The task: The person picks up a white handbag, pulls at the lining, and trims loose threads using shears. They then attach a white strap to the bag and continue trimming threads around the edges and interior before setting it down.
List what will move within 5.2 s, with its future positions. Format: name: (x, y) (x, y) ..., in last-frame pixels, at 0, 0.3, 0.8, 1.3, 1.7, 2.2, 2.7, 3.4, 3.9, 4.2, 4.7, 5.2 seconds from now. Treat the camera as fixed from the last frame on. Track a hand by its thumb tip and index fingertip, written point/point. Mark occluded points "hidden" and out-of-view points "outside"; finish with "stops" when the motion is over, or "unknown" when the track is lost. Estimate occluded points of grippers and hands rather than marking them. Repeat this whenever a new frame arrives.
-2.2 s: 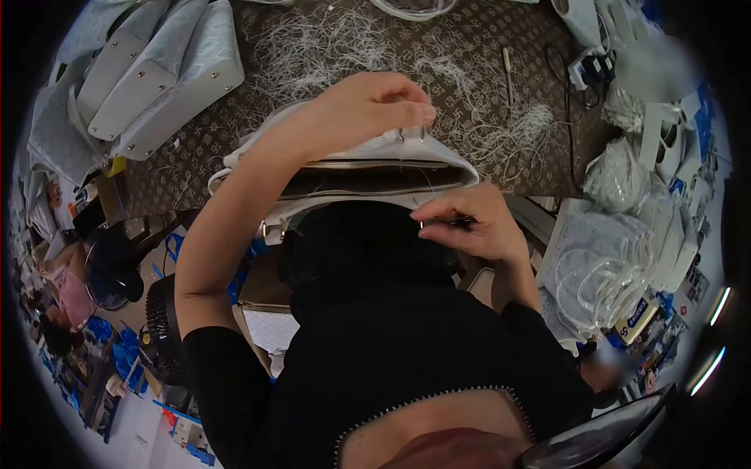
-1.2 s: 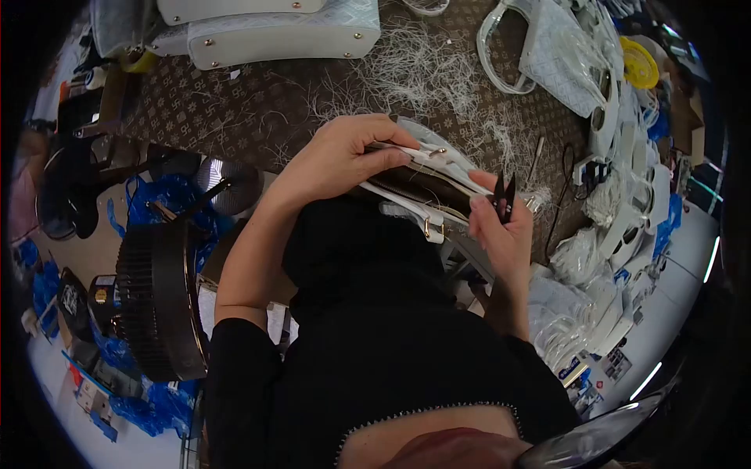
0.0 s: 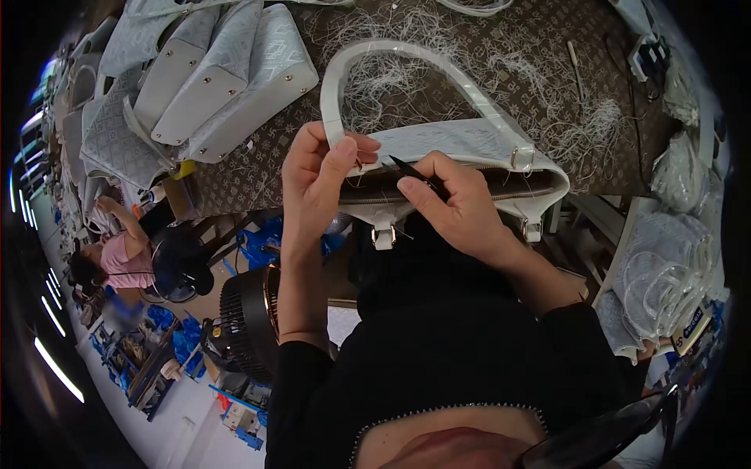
white patterned handbag: (469, 158) (462, 153) (459, 152) (460, 151) (472, 158) (467, 166) (445, 168) (424, 159) (424, 155) (427, 156) stops
black thread snips: (418, 176) (404, 172) (397, 171) (397, 170) (419, 135) (629, 122) (571, 133) (568, 176) (563, 207) (563, 206) (561, 211) (562, 217)
left hand: (347, 141)/(352, 133) (326, 136)/(336, 128) (322, 134)/(336, 127) (324, 134)/(335, 125) (324, 135)/(336, 127) (369, 187)/(390, 186) (333, 167)/(358, 179) (367, 213)/(388, 192) (366, 209)/(390, 198) (340, 191)/(371, 194) (345, 187)/(362, 203) (348, 196)/(361, 209)
right hand: (405, 188)/(415, 184) (396, 187)/(407, 178) (392, 184)/(402, 175) (391, 184)/(399, 173) (423, 146)/(419, 152) (613, 106)/(599, 92) (553, 134)/(533, 123) (539, 219)/(526, 209) (542, 211)/(530, 210) (544, 209)/(533, 213) (543, 216)/(532, 219) (546, 218)/(531, 220)

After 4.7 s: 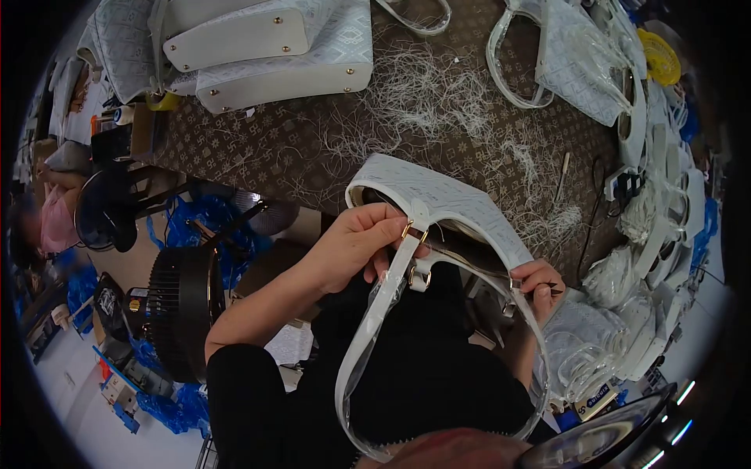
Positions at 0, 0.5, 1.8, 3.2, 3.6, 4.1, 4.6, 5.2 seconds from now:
white patterned handbag: (452, 209) (448, 210) (485, 235) (459, 184) (477, 183) (530, 147) stops
white patterned handbag: (632, 127) (632, 127) (632, 127) (632, 127) (632, 127) (642, 125) (679, 168) (498, 183)
black thread snips: (552, 288) (550, 292) (536, 324) (584, 222) (637, 169) (636, 144) (703, 248) (586, 263)
left hand: (402, 215)/(409, 235) (395, 223)/(400, 239) (405, 249)/(397, 236) (418, 116)/(425, 89) (463, 173)/(459, 129) (439, 167)/(443, 130) (470, 116)/(467, 94) (552, 295)/(561, 266)
right hand: (543, 289)/(522, 288) (543, 291)/(521, 289) (516, 322)/(516, 321) (587, 211)/(575, 201) (636, 158)/(635, 154) (634, 141)/(640, 142) (697, 231)/(695, 228) (568, 243)/(577, 229)

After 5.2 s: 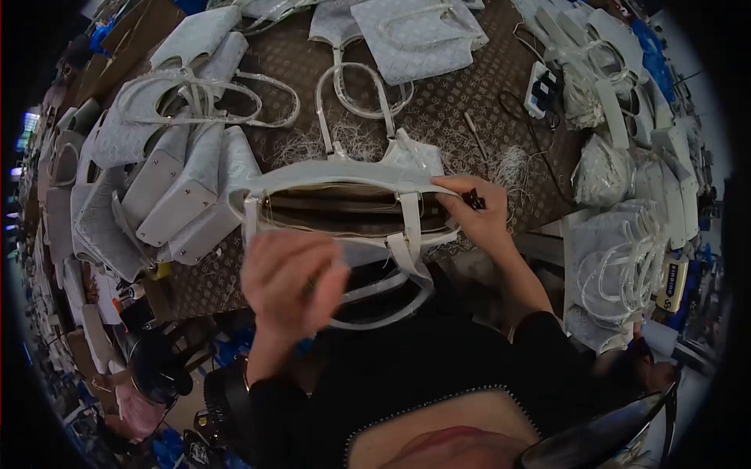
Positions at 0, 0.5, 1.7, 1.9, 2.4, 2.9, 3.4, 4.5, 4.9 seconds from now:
white patterned handbag: (346, 205) (362, 183) (362, 188) (364, 188) (383, 171) (395, 171) (404, 168) (366, 187) (365, 189)
black thread snips: (473, 199) (468, 251) (470, 258) (469, 259) (443, 229) (446, 223) (450, 211) (462, 264) (461, 265)
left hand: (346, 264)/(329, 243) (383, 255)/(386, 238) (395, 259)/(399, 268) (395, 265)/(396, 273) (378, 242)/(382, 228) (373, 240)/(378, 237) (377, 226)/(380, 216) (400, 270)/(405, 272) (392, 272)/(391, 273)
right hand: (439, 199)/(436, 183) (439, 237)/(433, 229) (442, 247)/(438, 241) (441, 248)/(437, 241) (423, 226)/(419, 210) (425, 224)/(424, 206) (431, 214)/(429, 195) (436, 250)/(432, 242) (436, 253)/(432, 245)

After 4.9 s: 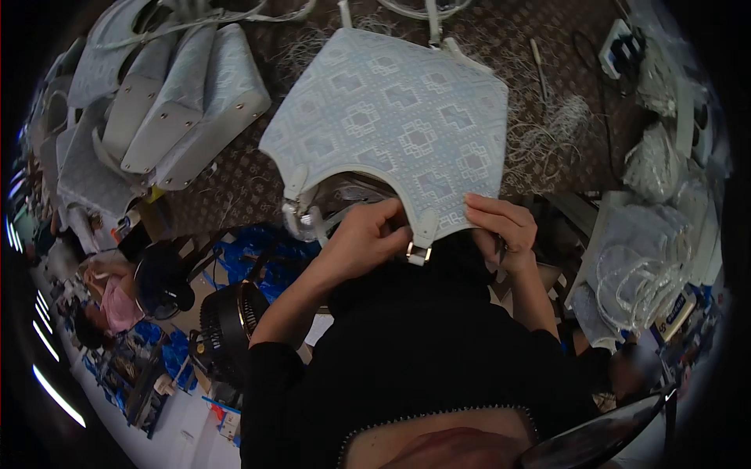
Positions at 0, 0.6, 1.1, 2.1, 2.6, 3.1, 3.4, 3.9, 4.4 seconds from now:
white patterned handbag: (393, 117) (381, 123) (378, 123) (398, 117) (399, 109) (389, 110) (395, 111) (408, 119) (408, 144)
black thread snips: (499, 246) (514, 227) (449, 228) (483, 222) (477, 226) (419, 205) (400, 201) (575, 210) (595, 191)
left hand: (412, 232)/(411, 229) (326, 213)/(329, 194) (368, 257)/(362, 231) (404, 253)/(412, 239) (394, 246)/(402, 241) (362, 252)/(359, 221) (323, 227)/(311, 192) (336, 141)/(328, 119) (294, 16)/(294, 13)
right hand: (472, 219)/(470, 212) (496, 220)/(492, 208) (426, 216)/(410, 186) (456, 200)/(442, 188) (446, 201)/(432, 191) (406, 197)/(390, 181) (400, 197)/(381, 178) (535, 194)/(535, 168) (535, 185)/(561, 123)

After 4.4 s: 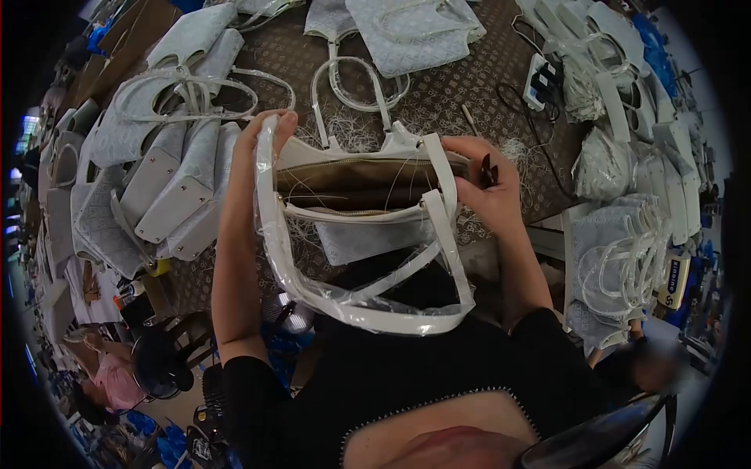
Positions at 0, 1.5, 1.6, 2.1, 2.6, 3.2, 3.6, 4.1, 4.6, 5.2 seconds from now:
white patterned handbag: (364, 182) (328, 180) (325, 181) (338, 155) (329, 161) (343, 196) stops
black thread snips: (488, 172) (458, 187) (459, 175) (457, 142) (446, 199) (441, 188) (433, 187) (432, 184) (432, 181) (415, 170)
left hand: (294, 113)/(291, 112) outside (198, 22)/(160, 9) (231, 200)/(281, 222) (405, 107)/(397, 104) (403, 134)/(411, 158) (405, 138)/(413, 157) stops
right hand: (447, 185)/(448, 141) (412, 195)/(415, 138) (414, 188)/(416, 133) (418, 145)/(414, 140) (410, 205)/(404, 205) (426, 192)/(438, 190) (419, 190)/(436, 190) (418, 188)/(433, 185) (416, 184)/(431, 181) (418, 166)/(430, 174)

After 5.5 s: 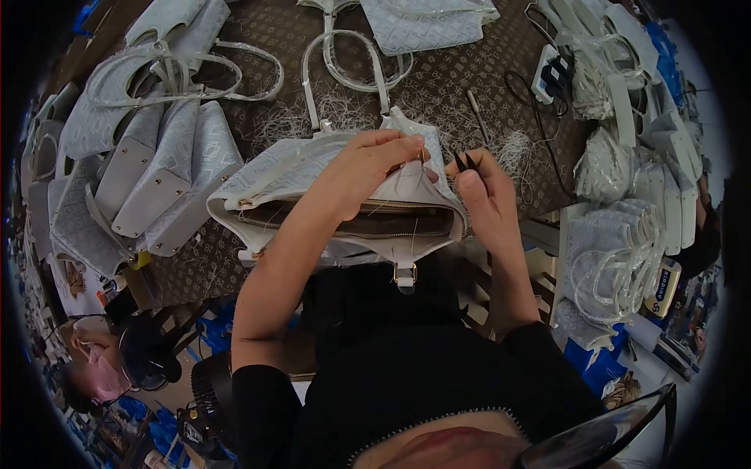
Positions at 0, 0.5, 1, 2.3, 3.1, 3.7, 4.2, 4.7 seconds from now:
white patterned handbag: (343, 204) (349, 200) (346, 198) (344, 201) (341, 191) (348, 188) (367, 195) (379, 204)
black thread snips: (467, 168) (451, 172) (453, 181) (434, 175) (468, 176) (491, 147) (454, 201) (370, 214)
left hand: (422, 138)/(432, 158) (420, 136)/(427, 149) (421, 131)/(428, 145) (421, 134)/(428, 150) (366, 189)/(358, 150) (264, 130)/(261, 147) (280, 158)/(302, 175) (301, 183)/(335, 177)
right hand: (452, 172)/(451, 174) (417, 184)/(433, 165) (443, 182)/(452, 179) (441, 170)/(452, 179) (428, 178)/(436, 165) (457, 143)/(464, 138) (465, 202)/(462, 200) (360, 219)/(368, 211)

